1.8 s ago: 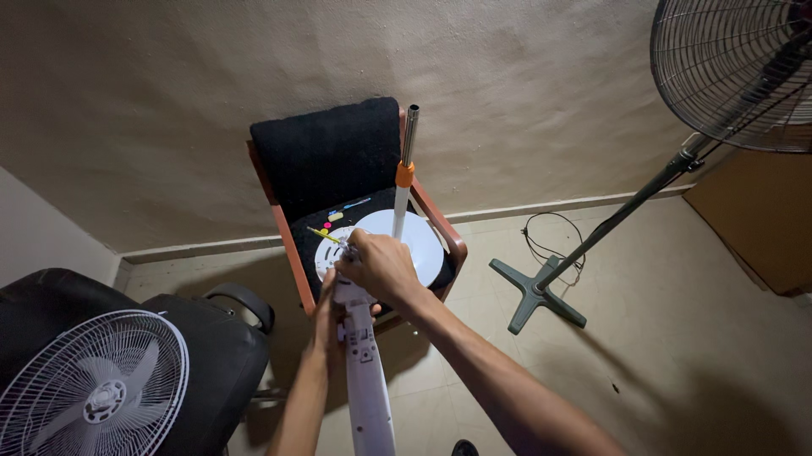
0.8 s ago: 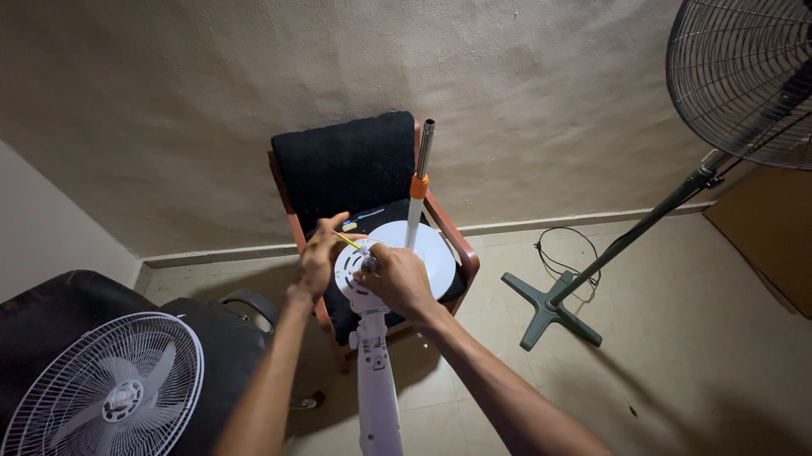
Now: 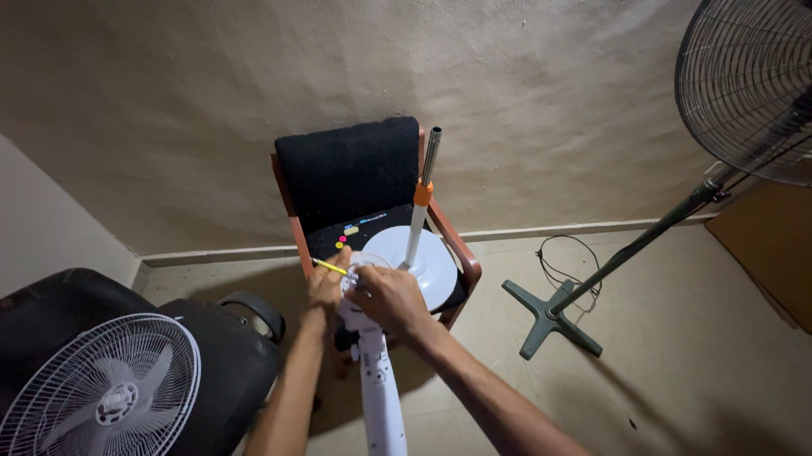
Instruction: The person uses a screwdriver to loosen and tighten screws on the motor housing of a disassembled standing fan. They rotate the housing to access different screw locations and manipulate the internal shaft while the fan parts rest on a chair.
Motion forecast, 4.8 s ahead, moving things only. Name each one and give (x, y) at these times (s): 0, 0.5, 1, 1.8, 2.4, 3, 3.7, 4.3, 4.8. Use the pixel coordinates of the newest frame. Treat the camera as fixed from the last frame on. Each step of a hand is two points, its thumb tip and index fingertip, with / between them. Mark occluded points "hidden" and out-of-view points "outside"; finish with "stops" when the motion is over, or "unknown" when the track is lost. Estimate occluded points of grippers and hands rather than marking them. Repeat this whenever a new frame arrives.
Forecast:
white fan motor housing with control column: (365, 324) (363, 304) (364, 294) (362, 262) (355, 244) (339, 247) (340, 244) (346, 190) (332, 193)
yellow-shaft screwdriver with clear handle: (350, 275) (451, 277) (439, 266) hidden hidden (391, 230) (390, 280) (374, 237) (369, 243)
left hand: (343, 249)/(360, 255) (331, 234)/(350, 248) (336, 216)/(352, 235) (320, 187)/(332, 200) (354, 235)/(339, 229) (338, 231)/(331, 216) (331, 228)/(323, 220) (379, 242)/(324, 212) (358, 199)/(302, 196)
right hand: (348, 295)/(358, 280) (449, 286)/(448, 288) (446, 274)/(444, 265) (387, 238)/(369, 256) (367, 230)/(355, 225) (383, 225)/(375, 229) (370, 306)/(385, 277) (345, 278)/(361, 237) (335, 280)/(349, 249)

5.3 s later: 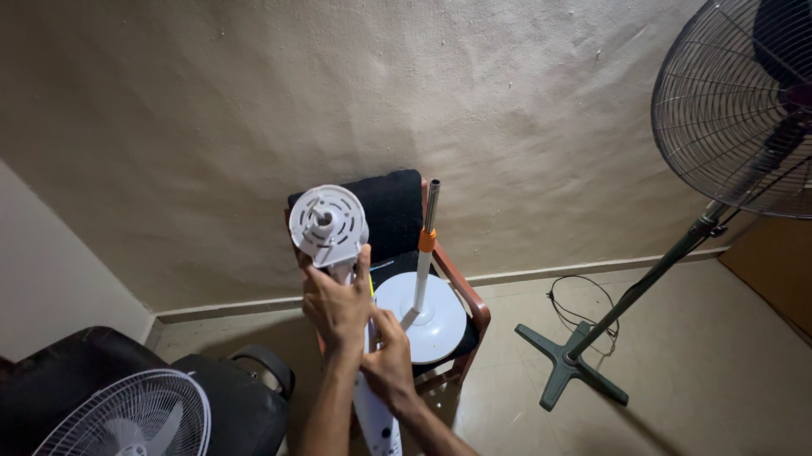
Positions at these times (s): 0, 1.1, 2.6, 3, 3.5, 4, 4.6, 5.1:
white fan motor housing with control column: (336, 253) (356, 271) (355, 271) (368, 251) (358, 236) (353, 231) (350, 223) (347, 228)
yellow-shaft screwdriver with clear handle: (373, 301) (422, 274) (391, 281) (415, 278) (395, 268) (382, 265) (371, 270) (363, 271)
left hand: (366, 247)/(298, 242) (366, 295)/(320, 255) (364, 301)/(323, 250) (376, 280)/(337, 231) (373, 258)/(319, 219) (374, 255)/(313, 219) (369, 248)/(318, 221) (367, 251)/(305, 219)
right hand: (341, 345)/(360, 300) (427, 288)/(420, 273) (392, 289)/(391, 284) (417, 288)/(415, 278) (397, 273)/(399, 263) (385, 273)/(387, 261) (374, 281)/(378, 268) (364, 281)/(369, 269)

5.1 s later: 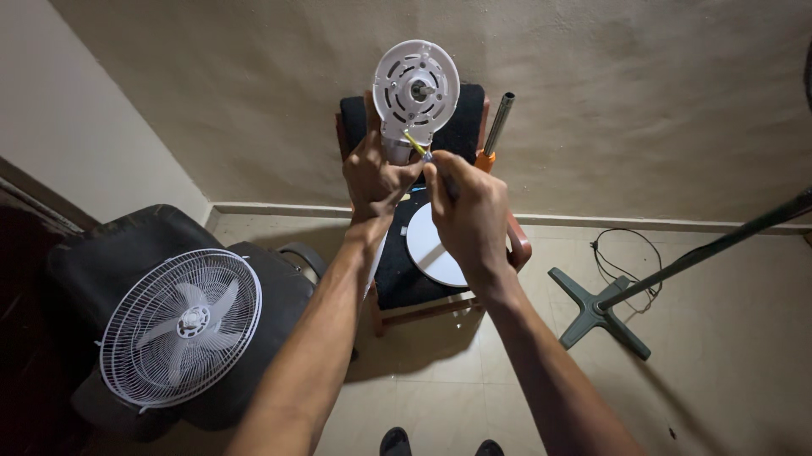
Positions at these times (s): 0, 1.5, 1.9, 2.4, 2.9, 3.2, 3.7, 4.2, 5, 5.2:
white fan motor housing with control column: (411, 111) (419, 107) (421, 109) (421, 118) (420, 119) (417, 120) (415, 131) (416, 133) (411, 140) (408, 142)
yellow-shaft screwdriver with clear handle: (428, 156) (445, 134) (444, 135) (448, 139) (444, 134) (442, 128) (444, 130) (456, 131) (442, 136) (435, 135)
left hand: (428, 143)/(368, 92) (432, 144)/(371, 89) (431, 148)/(376, 93) (429, 153)/(377, 99) (426, 150)/(374, 93) (424, 156)/(372, 97) (423, 163)/(371, 107) (423, 165)/(386, 124) (418, 171)/(385, 137) (416, 176)/(382, 139)
right hand: (427, 166)/(433, 155) (444, 138)/(447, 136) (445, 141)/(446, 139) (456, 139)/(466, 142) (466, 140)/(457, 126) (452, 120)/(461, 120) (450, 126)/(461, 124) (453, 128)/(472, 115) (444, 128)/(463, 138) (439, 122)/(465, 148)

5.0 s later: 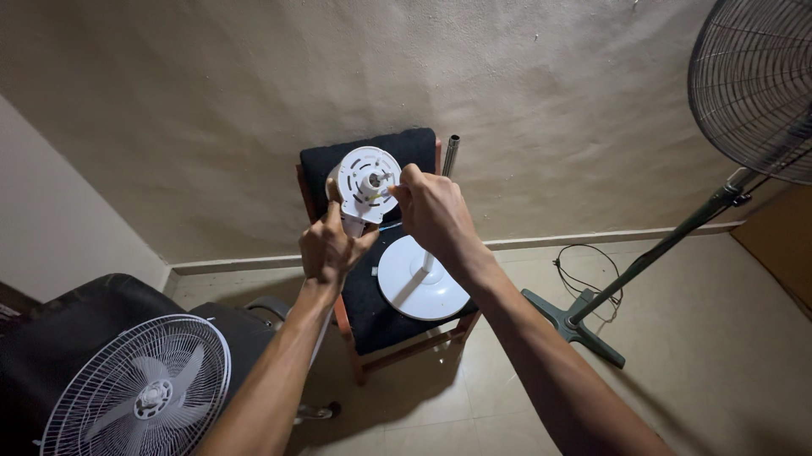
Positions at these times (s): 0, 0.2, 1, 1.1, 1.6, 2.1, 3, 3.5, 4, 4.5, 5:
left hand: (374, 222)/(339, 194) (374, 226)/(337, 196) (370, 225)/(323, 182) (370, 228)/(324, 182) (370, 232)/(324, 185) (369, 225)/(322, 181) (367, 236)/(323, 184) (368, 237)/(322, 188) (369, 236)/(323, 187) (370, 236)/(327, 187) (370, 238)/(329, 194)
right hand: (389, 184)/(408, 191) (385, 179)/(413, 198) (383, 180)/(410, 199) (386, 184)/(406, 179) (388, 190)/(410, 207) (400, 196)/(402, 182) (396, 198)/(406, 195) (383, 203)/(402, 194) (392, 191)/(414, 213) (399, 193)/(408, 191) (391, 189)/(412, 202)

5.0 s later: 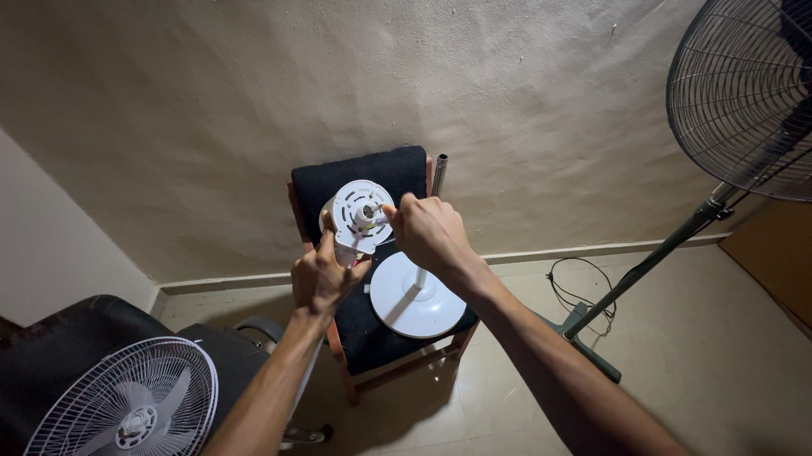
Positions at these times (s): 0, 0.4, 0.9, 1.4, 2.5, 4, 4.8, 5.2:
white fan motor housing with control column: (358, 225) (358, 226) (358, 227) (361, 235) (363, 237) (334, 197) (345, 189) (349, 191)
yellow-shaft screwdriver with clear handle: (384, 219) (387, 224) (386, 227) (385, 227) (384, 227) (404, 187) stops
left hand: (364, 256)/(323, 213) (368, 255)/(328, 210) (365, 257)/(323, 210) (371, 259)/(330, 214) (372, 264)/(332, 219) (351, 218)/(298, 186) (362, 213)/(308, 174) (365, 215)/(324, 195)
right hand: (384, 208)/(405, 220) (398, 227)/(402, 223) (390, 221)/(411, 240) (390, 230)/(398, 225) (386, 227)/(400, 229) (409, 182)/(422, 188) stops

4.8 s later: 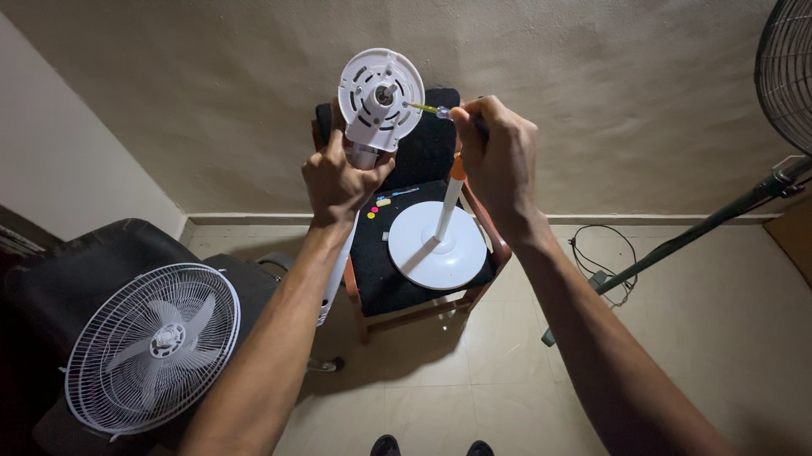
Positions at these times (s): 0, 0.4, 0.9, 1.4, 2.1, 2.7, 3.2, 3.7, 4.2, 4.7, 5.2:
left hand: (392, 147)/(336, 96) (395, 150)/(352, 123) (393, 145)/(340, 99) (396, 144)/(353, 117) (398, 148)/(353, 114) (394, 145)/(343, 97) (395, 142)/(348, 106) (398, 148)/(359, 130) (395, 142)/(346, 107) (398, 144)/(354, 119) (399, 147)/(356, 120)
right hand: (450, 110)/(460, 119) (448, 108)/(462, 120) (449, 117)/(454, 116) (449, 115)/(455, 117) (446, 109)/(459, 126) (460, 118)/(463, 116) (462, 106)/(471, 107) (458, 104)/(464, 107) stops

